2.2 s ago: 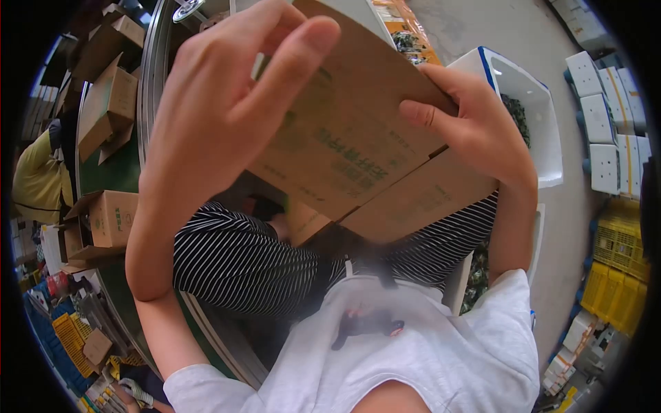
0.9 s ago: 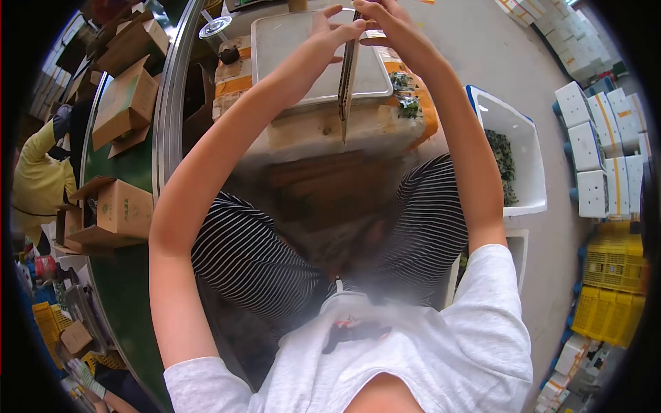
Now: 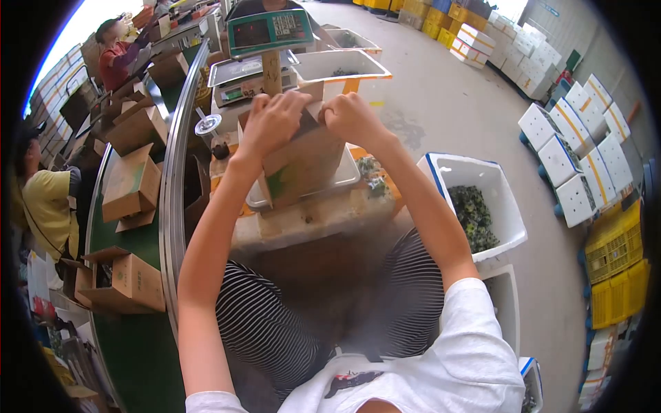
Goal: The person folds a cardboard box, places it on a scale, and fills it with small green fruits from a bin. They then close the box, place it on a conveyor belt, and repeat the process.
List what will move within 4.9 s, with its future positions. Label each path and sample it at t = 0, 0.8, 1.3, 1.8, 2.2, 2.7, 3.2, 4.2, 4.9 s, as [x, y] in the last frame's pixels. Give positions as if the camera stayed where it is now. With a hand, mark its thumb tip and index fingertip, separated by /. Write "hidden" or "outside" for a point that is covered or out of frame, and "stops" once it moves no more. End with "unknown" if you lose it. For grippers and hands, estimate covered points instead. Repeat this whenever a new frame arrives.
brown cardboard box with green print: [299, 153] [299, 151] [270, 111] [303, 137] [303, 141] [295, 134] [310, 139] [317, 137] [296, 130]
clear bag of green fruits: hidden hidden hidden hidden hidden hidden [444, 239] [445, 105] hidden
left hand: [297, 115]/[308, 96] [270, 130]/[249, 104] [289, 160]/[290, 117] [294, 170]/[258, 113] [272, 144]/[263, 109] [262, 158]/[262, 139] [269, 154]/[270, 132] [295, 159]/[267, 110] [280, 154]/[244, 104]
right hand: [331, 110]/[325, 115] [309, 99]/[318, 100] [337, 92]/[335, 86] [302, 106]/[306, 89] [464, 207]/[469, 195] [498, 230]/[497, 225] [443, 241]/[447, 228] [447, 109]/[443, 100] [481, 179]/[481, 167]

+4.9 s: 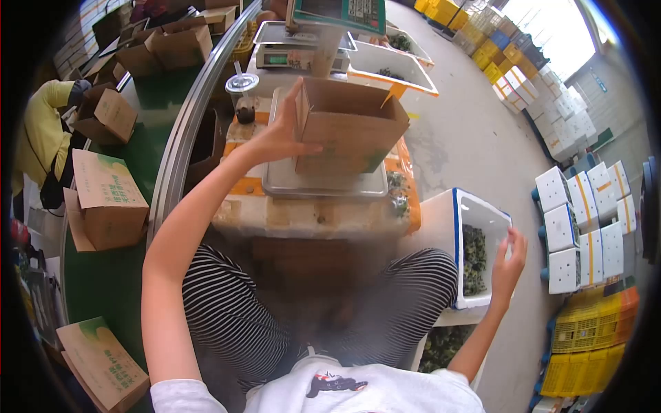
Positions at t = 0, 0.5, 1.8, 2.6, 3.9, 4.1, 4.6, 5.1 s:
brown cardboard box with green print: [348, 127] [344, 125] [353, 141] [353, 147] [357, 153] [357, 153] [357, 153] [347, 153]
clear bag of green fruits: hidden hidden [440, 358] [519, 197] hidden hidden hidden hidden
clear bag of green fruits: hidden hidden hidden hidden [442, 335] [459, 341] [492, 309] [368, 150]
left hand: [319, 146]/[298, 77] [321, 133]/[289, 72] [323, 161]/[310, 98] [320, 167]/[308, 103] [308, 181]/[303, 100] [310, 184]/[305, 101] [298, 184]/[299, 111] [317, 185]/[309, 113]
right hand: [507, 241]/[510, 229] [441, 350]/[451, 344] [436, 361]/[445, 355] [507, 212]/[533, 198] [436, 338]/[450, 338] [463, 336]/[467, 340] [509, 309]/[505, 313] [379, 126]/[390, 126]

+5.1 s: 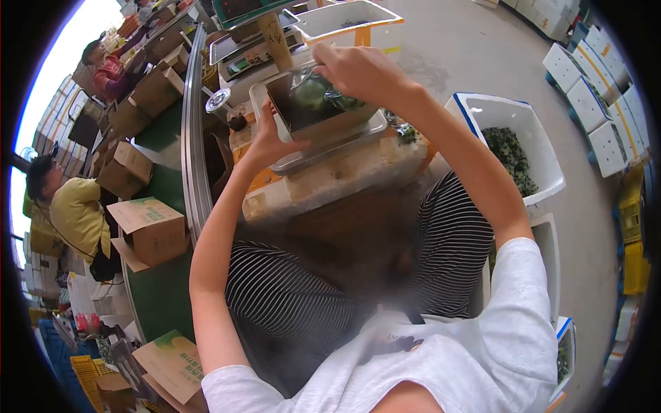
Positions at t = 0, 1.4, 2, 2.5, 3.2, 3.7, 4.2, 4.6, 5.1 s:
brown cardboard box with green print: [320, 105] [315, 78] stops
left hand: [309, 144]/[271, 92] [288, 110]/[271, 93] [289, 116]/[278, 93] [298, 114]/[269, 87] [280, 124]/[253, 98] [279, 118]/[251, 92] [295, 112]/[261, 86] [295, 115]/[257, 85] [290, 94]/[251, 70]
right hand: [318, 67]/[329, 62] [410, 126]/[404, 92] [415, 144]/[412, 116] [421, 145]/[418, 124] [481, 203]/[486, 198] [516, 96]/[519, 95] [314, 32]/[300, 34] [391, 29]/[385, 13] [379, 32]/[375, 16]

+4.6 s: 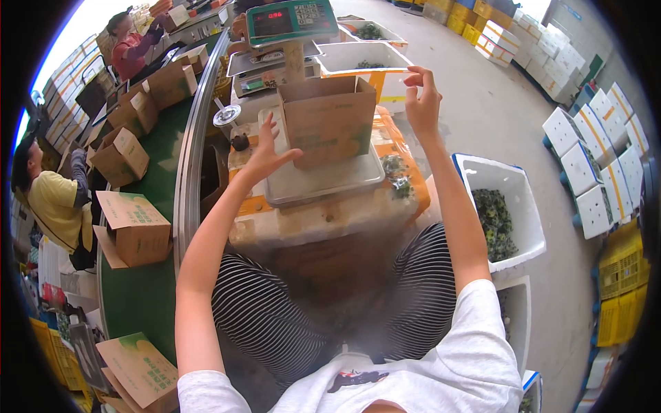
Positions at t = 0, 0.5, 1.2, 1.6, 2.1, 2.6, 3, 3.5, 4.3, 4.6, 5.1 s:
small clear packet of green fruit: hidden hidden hidden hidden hidden [492, 170] [418, 82] [321, 46] [323, 91] [323, 91] [320, 104]
left hand: [301, 152]/[271, 112] [302, 131]/[269, 97] [289, 129]/[257, 100] [294, 130]/[264, 102] [291, 132]/[269, 105] [280, 125]/[255, 102] unknown
right hand: [411, 86]/[409, 69] [399, 87]/[399, 70] [476, 231]/[483, 233] [462, 230]/[469, 229] [461, 232]/[466, 232] [497, 167]/[498, 170] [437, 80]/[418, 71] [333, 46]/[344, 32] [405, 95]/[404, 88] [398, 94]/[399, 83] [344, 96]/[352, 96]

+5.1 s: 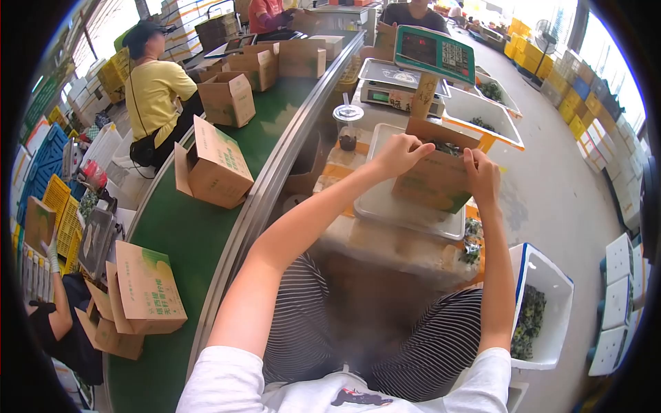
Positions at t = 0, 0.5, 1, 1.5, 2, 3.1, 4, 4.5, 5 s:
brown cardboard box with green print: [436, 167] [435, 176] [440, 178] [414, 150] [131, 222] [202, 201] stops
brown cardboard box with green print: [377, 294] [377, 294] [377, 294] [377, 294] [377, 294] [377, 294] [379, 295] [423, 199] [429, 195]
left hand: [428, 163]/[420, 151] [425, 157]/[421, 157] [434, 158]/[399, 148] [397, 121]/[376, 102] [128, 250]/[134, 268] [220, 215]/[194, 220] [368, 297]/[354, 302] [414, 186]/[421, 186] [421, 171]/[417, 177]
right hand: [466, 151]/[470, 153] [458, 156]/[464, 149] [470, 158]/[465, 149] [467, 176]/[466, 168] [434, 180]/[428, 172] [431, 193]/[425, 185] [392, 313]/[389, 306] [429, 204]/[425, 188] [447, 178]/[444, 159]

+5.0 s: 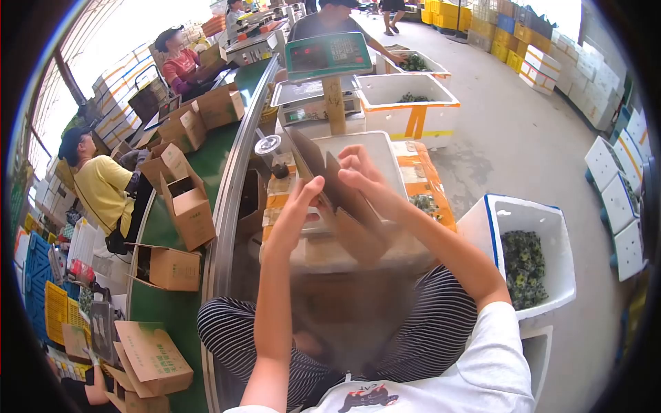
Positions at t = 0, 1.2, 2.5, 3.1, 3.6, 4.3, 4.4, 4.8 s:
brown cardboard box with green print: [336, 196] [337, 188] [351, 168] [356, 162] stops
left hand: [317, 179]/[322, 184] [317, 129]/[337, 145] [326, 213]/[295, 151] [328, 180]/[300, 142] [338, 183]/[312, 139] unknown
right hand: [341, 175]/[341, 157] [339, 131]/[341, 123] [337, 147]/[345, 126] [512, 368]/[534, 373] [493, 388]/[513, 384] [498, 379]/[520, 379] [493, 381]/[517, 379] [498, 380]/[525, 368]

